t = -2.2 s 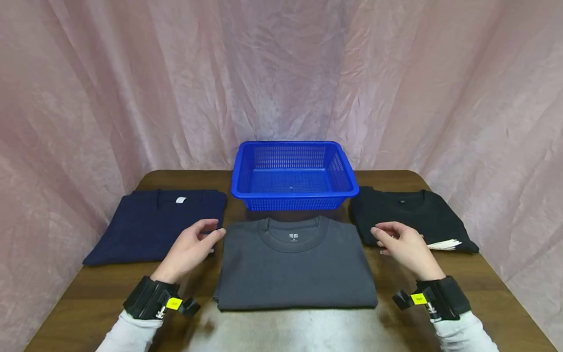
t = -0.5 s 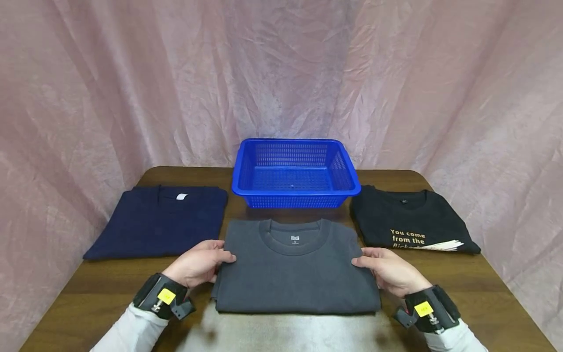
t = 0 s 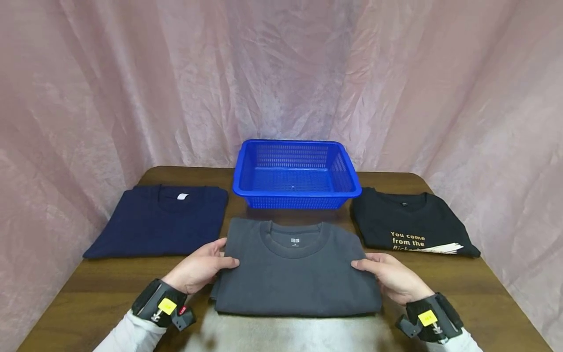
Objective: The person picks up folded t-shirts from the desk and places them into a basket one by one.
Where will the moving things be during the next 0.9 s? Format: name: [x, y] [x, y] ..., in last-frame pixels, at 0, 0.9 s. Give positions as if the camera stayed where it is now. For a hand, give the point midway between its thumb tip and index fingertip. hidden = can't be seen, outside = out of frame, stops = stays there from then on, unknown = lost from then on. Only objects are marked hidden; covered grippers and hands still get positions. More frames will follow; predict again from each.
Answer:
folded gray t-shirt: [296, 269] [303, 247]
left hand: [232, 249] [234, 231]
right hand: [346, 262] [365, 241]

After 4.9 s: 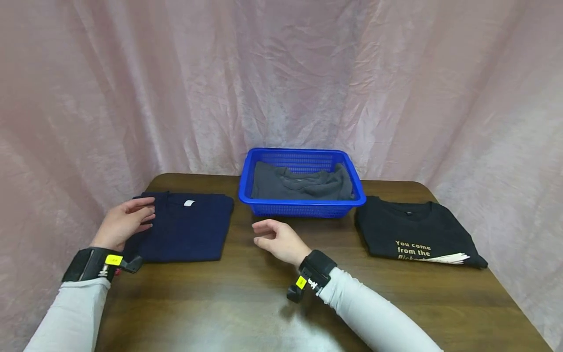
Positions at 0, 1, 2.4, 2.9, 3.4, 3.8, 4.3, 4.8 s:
folded navy t-shirt: [179, 227] [175, 227] [180, 250] [179, 263] [179, 274] stops
left hand: [152, 202] [125, 224] [129, 249] [129, 260] [128, 266] [119, 254] [133, 250] unknown
right hand: [251, 233] [214, 247] [222, 284] [226, 302] [226, 318] [242, 265] [227, 264] [224, 263]

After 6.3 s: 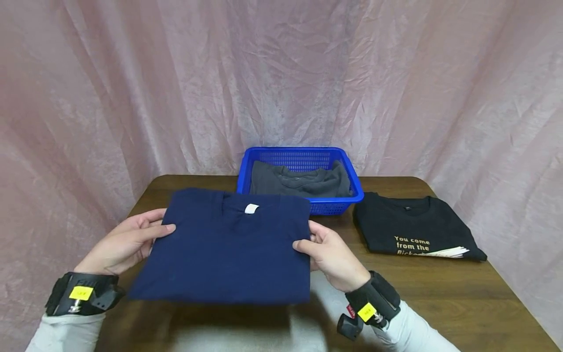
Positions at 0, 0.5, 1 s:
folded navy t-shirt: [231, 246] [274, 231] [295, 213]
left hand: [167, 217] [217, 210] [240, 195]
right hand: [288, 234] [326, 216] [343, 201]

